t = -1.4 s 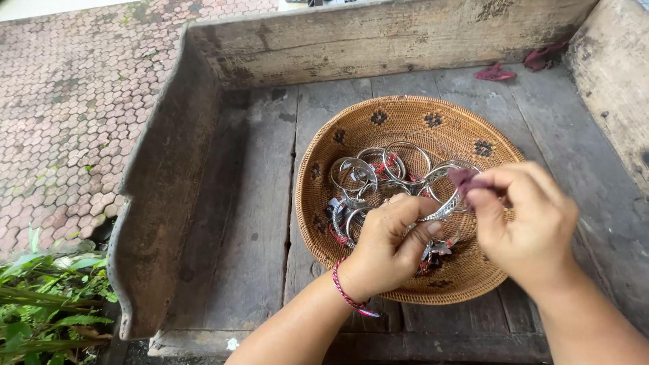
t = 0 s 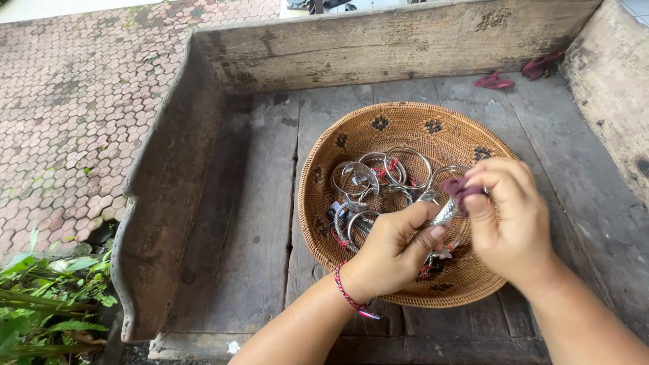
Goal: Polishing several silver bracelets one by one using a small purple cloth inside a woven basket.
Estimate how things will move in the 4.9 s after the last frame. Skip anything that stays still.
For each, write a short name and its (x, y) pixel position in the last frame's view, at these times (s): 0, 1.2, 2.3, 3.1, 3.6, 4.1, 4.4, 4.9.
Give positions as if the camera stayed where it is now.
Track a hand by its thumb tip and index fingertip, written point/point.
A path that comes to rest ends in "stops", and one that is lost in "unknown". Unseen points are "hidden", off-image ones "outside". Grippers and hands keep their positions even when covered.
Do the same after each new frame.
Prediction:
small purple polishing cloth: (459, 191) (476, 206) (434, 218) (477, 179) (463, 190) (440, 210) (461, 196) (443, 208)
wide engraved silver bracelet: (445, 212) (454, 233) (420, 227) (450, 207) (444, 213) (435, 222) (444, 212) (439, 220)
left hand: (442, 229)/(441, 238) (438, 230)/(439, 237) (409, 198)/(393, 226) (432, 223)/(447, 226) (432, 220)/(438, 230) (433, 217)/(427, 230) (434, 221)/(435, 226) (437, 223)/(423, 238)
right hand: (471, 199)/(471, 189) (489, 219)/(488, 204) (444, 225)/(439, 213) (484, 184)/(481, 177) (470, 200)/(473, 185) (448, 228)/(448, 208) (464, 210)/(467, 195) (455, 221)/(453, 204)

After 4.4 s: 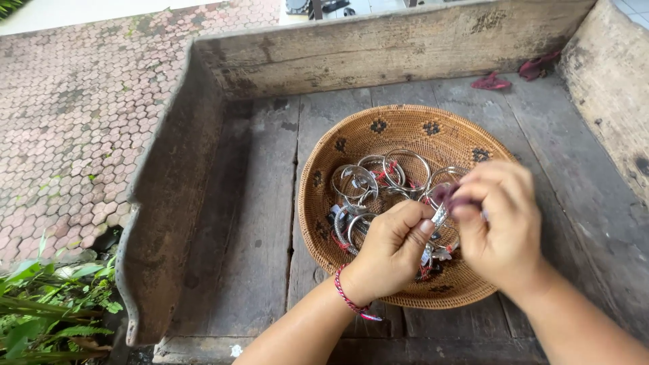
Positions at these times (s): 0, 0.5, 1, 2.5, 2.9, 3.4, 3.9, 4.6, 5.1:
small purple polishing cloth: (456, 198) (439, 210) (456, 193) (435, 218) (437, 213) (456, 195) (434, 213) (432, 213) (456, 193)
wide engraved silver bracelet: (440, 214) (435, 221) (441, 213) (430, 226) (432, 223) (438, 214) (431, 224) (430, 225) (437, 214)
left hand: (431, 223)/(432, 227) (433, 225)/(420, 239) (433, 225)/(435, 230) (430, 224)/(423, 236) (427, 220)/(415, 240) (428, 223)/(431, 229) (427, 220)/(423, 238) (424, 216)/(418, 237) (425, 218)/(429, 230)
right hand: (459, 211)/(462, 197) (451, 222)/(449, 205) (463, 207)/(466, 190) (441, 240)/(442, 218) (444, 236)/(445, 212) (463, 212)/(462, 195) (443, 235)/(443, 211) (444, 233)/(443, 212) (463, 209)/(466, 190)

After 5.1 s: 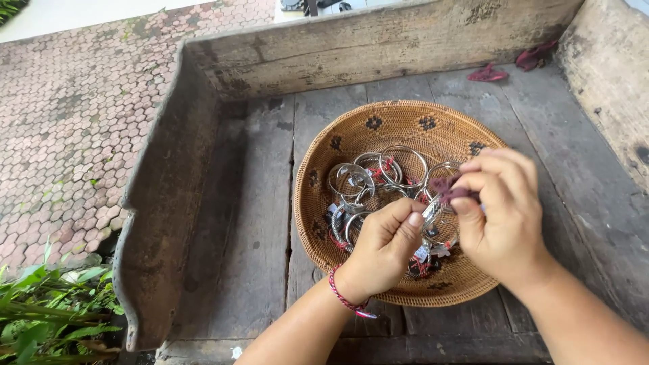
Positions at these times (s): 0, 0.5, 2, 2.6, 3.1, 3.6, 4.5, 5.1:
small purple polishing cloth: (451, 190) (433, 219) (444, 208) (441, 221) (459, 193) (448, 197) (455, 223) (450, 224)
wide engraved silver bracelet: (433, 211) (429, 228) (437, 216) (436, 210) stops
left hand: (421, 216)/(426, 228) (429, 223)/(424, 233) (437, 233)/(426, 245) (438, 235)/(444, 238) (438, 234)/(433, 243) (436, 229)/(430, 240) (447, 241)/(427, 254) (445, 237)/(425, 253)
right hand: (458, 206)/(462, 186) (444, 238)/(441, 217) (458, 228)/(455, 208) (452, 242)/(445, 219) (471, 205)/(466, 187) (458, 214)/(456, 197) (464, 239)/(467, 218) (459, 242)/(459, 222)

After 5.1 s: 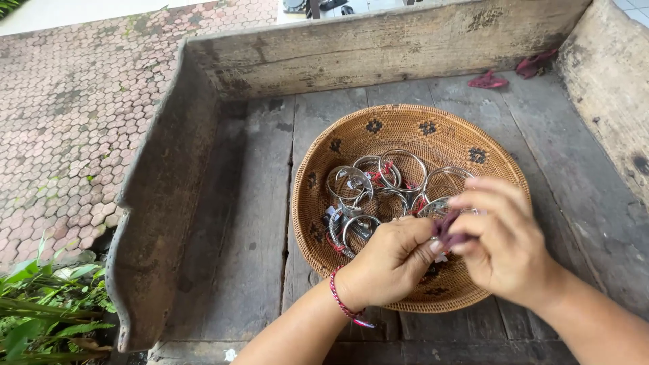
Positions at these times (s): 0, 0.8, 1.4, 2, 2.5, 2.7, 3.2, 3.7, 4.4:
small purple polishing cloth: (448, 230) (450, 223) (442, 239) (466, 209) (446, 232) (467, 203) (447, 230) (467, 201) (462, 212)
left hand: (443, 243)/(422, 258) (443, 245)/(426, 257) (446, 247)/(436, 256) (444, 249)/(436, 254) (442, 239)/(426, 256) (443, 243)/(438, 253) (441, 243)/(428, 255) (442, 245)/(439, 257) (445, 247)/(435, 259)
right hand: (457, 248)/(457, 228) (462, 238)/(459, 220) (454, 257)/(448, 238) (472, 227)/(470, 210) (450, 251)/(453, 233) (469, 223)/(476, 203) (451, 250)/(458, 230) (470, 215)/(478, 199) (477, 226)/(467, 212)

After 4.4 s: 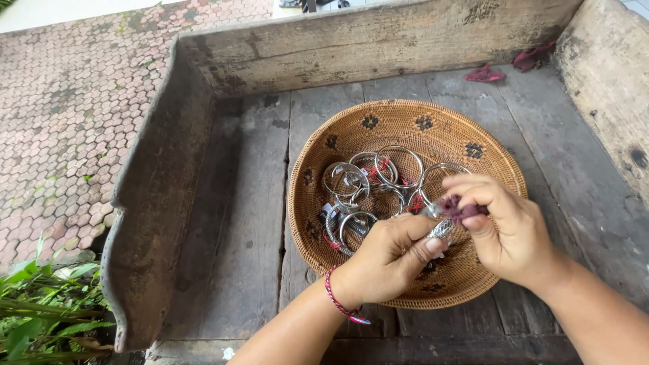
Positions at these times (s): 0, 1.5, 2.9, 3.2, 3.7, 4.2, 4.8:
small purple polishing cloth: (458, 209) (457, 211) (456, 211) (458, 208) (443, 240) (459, 216) (444, 240)
left hand: (441, 244)/(431, 256) (448, 250)/(425, 260) (443, 254)/(450, 256) (441, 252)/(440, 264) (435, 261)/(433, 267) (447, 254)/(430, 269) (444, 253)/(435, 262)
right hand: (473, 222)/(463, 208) (467, 228)/(464, 208) (464, 227)/(465, 212) (469, 223)/(464, 205) (450, 262)/(447, 240) (469, 234)/(467, 212) (455, 262)/(454, 238)

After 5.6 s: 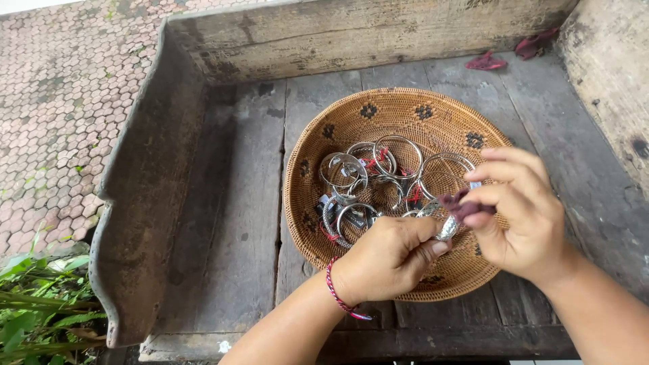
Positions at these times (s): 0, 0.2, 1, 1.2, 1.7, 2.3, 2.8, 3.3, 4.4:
small purple polishing cloth: (461, 206) (443, 232) (453, 216) (460, 218) (451, 218) (440, 240) (461, 208) (449, 223) (443, 236)
wide engraved silver bracelet: (442, 223) (435, 210) (439, 221) (442, 221) (438, 217) (437, 211) (443, 222) (436, 212) (437, 215)
left hand: (446, 246)/(420, 255) (439, 244)/(431, 250) (443, 244)/(424, 254) (444, 244)/(427, 255) (444, 245)/(440, 246) (442, 245)/(431, 258) (445, 245)/(424, 257) (446, 244)/(431, 249) (438, 244)/(436, 256)
right hand: (471, 222)/(468, 200) (451, 253)/(448, 231) (463, 234)/(462, 214) (463, 238)/(466, 217) (460, 236)/(461, 216) (454, 261)/(449, 236) (468, 228)/(469, 204) (458, 244)/(457, 221) (451, 257)/(447, 234)

